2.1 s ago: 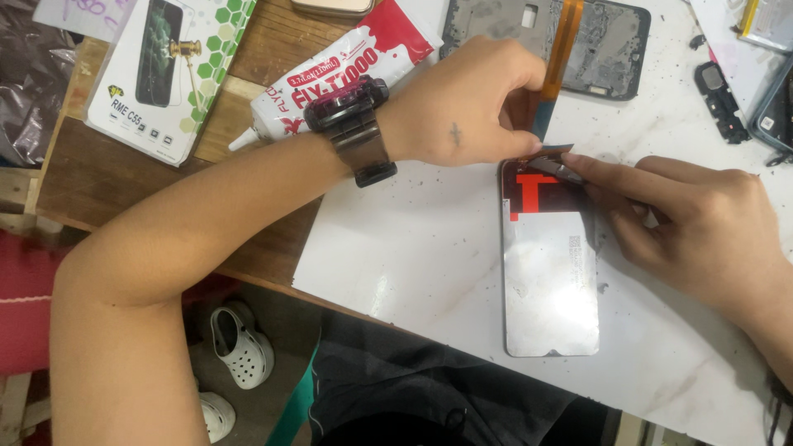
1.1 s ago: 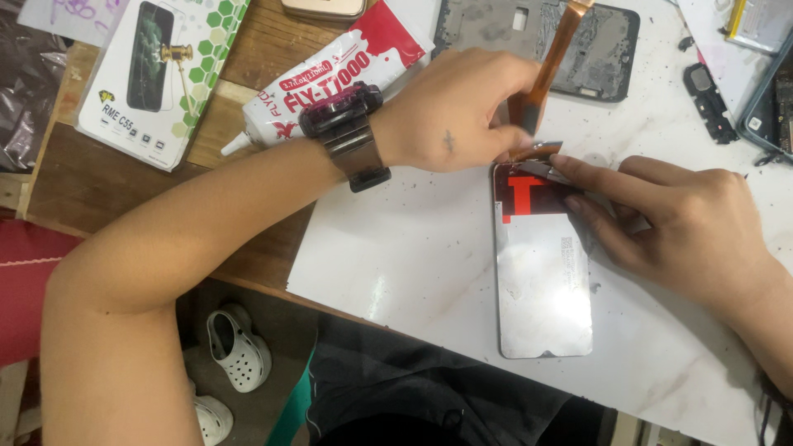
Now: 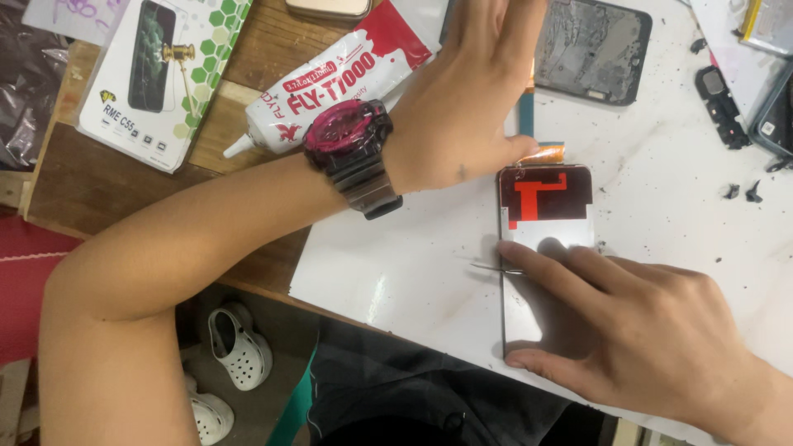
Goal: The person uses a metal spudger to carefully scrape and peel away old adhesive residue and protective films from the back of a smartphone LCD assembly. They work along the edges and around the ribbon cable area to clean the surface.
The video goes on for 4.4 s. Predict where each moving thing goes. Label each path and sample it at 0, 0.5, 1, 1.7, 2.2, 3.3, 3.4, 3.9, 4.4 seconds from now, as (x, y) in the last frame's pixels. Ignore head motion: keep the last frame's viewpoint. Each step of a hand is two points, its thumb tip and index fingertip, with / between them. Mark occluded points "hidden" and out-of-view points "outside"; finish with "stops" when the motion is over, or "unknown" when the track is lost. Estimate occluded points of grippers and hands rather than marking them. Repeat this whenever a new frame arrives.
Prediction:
silver smartphone LCD panel with ribbon cable: (546, 263) (577, 243) (581, 218) (586, 197) (590, 193) (597, 165) stops
metal spudger blade tool: (545, 274) (599, 252) (687, 176) (725, 187) (733, 203) (695, 245) (698, 242) (690, 242) (688, 246)
red protective film: (544, 196) (524, 205) (525, 235) (547, 259) (548, 256) (576, 234) (576, 234) (577, 233) (568, 238)
left hand: (533, 133)/outside (490, 203)/(526, 202) (503, 226)/(504, 217) (540, 262)/(518, 228) (511, 287)/(546, 265) (538, 293)/(582, 255) (538, 292)/(582, 254) (540, 266)/(587, 248) (546, 280)/(564, 258)
right hand: (517, 352)/(506, 248) (622, 326)/(563, 248) (683, 214)/(663, 144) (726, 184)/(687, 133) (719, 196)/(685, 154) (643, 239)/(635, 212) (648, 232)/(644, 206) (620, 230)/(639, 213) (609, 229)/(641, 232)

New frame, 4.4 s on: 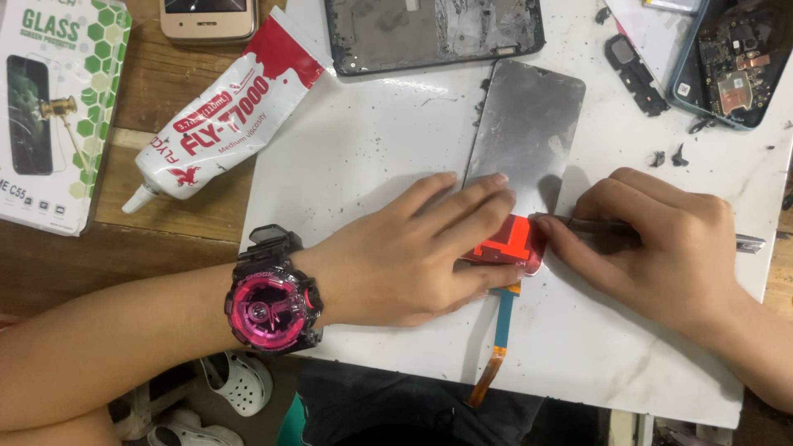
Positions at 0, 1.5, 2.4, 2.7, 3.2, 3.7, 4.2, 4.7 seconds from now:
metal spudger blade tool: (632, 232) (642, 255) (644, 257) (655, 260) (665, 263) (674, 258) stops
red protective film: (511, 242) (508, 256) (508, 263) (510, 266) (519, 272) (532, 275) (537, 273) (543, 269)
left hand: (492, 293)/(509, 265) (493, 295)/(539, 281) (489, 308)/(554, 311) (480, 266)/(559, 315) (479, 281)/(548, 311) (473, 273)/(546, 315) (468, 290)/(525, 303) (471, 281)/(501, 279)
right hand: (553, 223)/(586, 221) (553, 260)/(589, 261) (552, 278)/(592, 266) (580, 272)/(610, 264) (589, 274)/(618, 265) (600, 269)/(629, 262) (602, 266)/(630, 259) (599, 265)/(627, 254)

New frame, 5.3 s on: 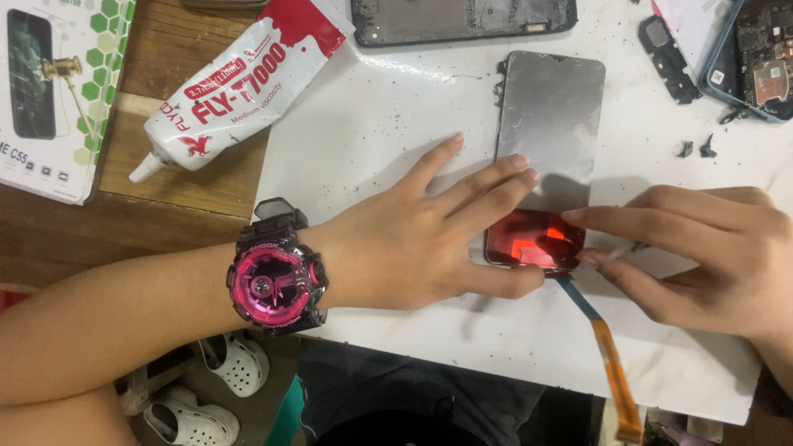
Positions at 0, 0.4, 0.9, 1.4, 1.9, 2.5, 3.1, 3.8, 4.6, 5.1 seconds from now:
metal spudger blade tool: (644, 245) (686, 193) (702, 183) (698, 175) (690, 189) (700, 244) (719, 278) (716, 292) (782, 185) (721, 302)
red protective film: (535, 239) (532, 236) (543, 238) (538, 238) (535, 255) (549, 292) (576, 318) (592, 345) (654, 187) (640, 201)
left hand: (488, 261)/(539, 277) (483, 271)/(529, 266) (485, 288)/(510, 228) (484, 287)/(513, 229) (488, 289)/(535, 216) (488, 289)/(528, 206) (488, 286)/(530, 209) (487, 282)/(529, 208) (484, 291)/(521, 206) (478, 301)/(549, 226)
right hand: (599, 259)/(585, 216) (629, 184)/(616, 177) (605, 213)/(611, 198) (583, 210)/(602, 187) (569, 241)/(599, 218) (578, 285)/(627, 270) (602, 311)/(641, 289) (620, 338)/(668, 314) (701, 189)/(747, 208) (608, 315)/(595, 310)

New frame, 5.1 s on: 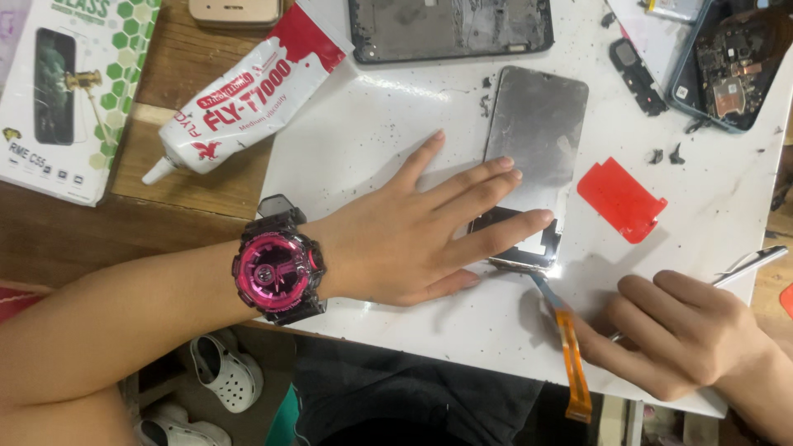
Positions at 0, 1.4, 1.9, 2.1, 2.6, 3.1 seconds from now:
metal spudger blade tool: (700, 292) (668, 278) (664, 273) (663, 265) (664, 256) (673, 255)
left hand: (476, 293)/(541, 218) (483, 291)/(543, 250) (485, 287)/(543, 248) (482, 284)/(535, 250) (473, 281)/(531, 233) (474, 288)/(539, 255)
right hand: (598, 309)/(586, 304) (560, 318)/(529, 262) (569, 309)/(531, 260) (575, 296)/(537, 256) (574, 283)/(528, 256) (605, 268)/(541, 239)

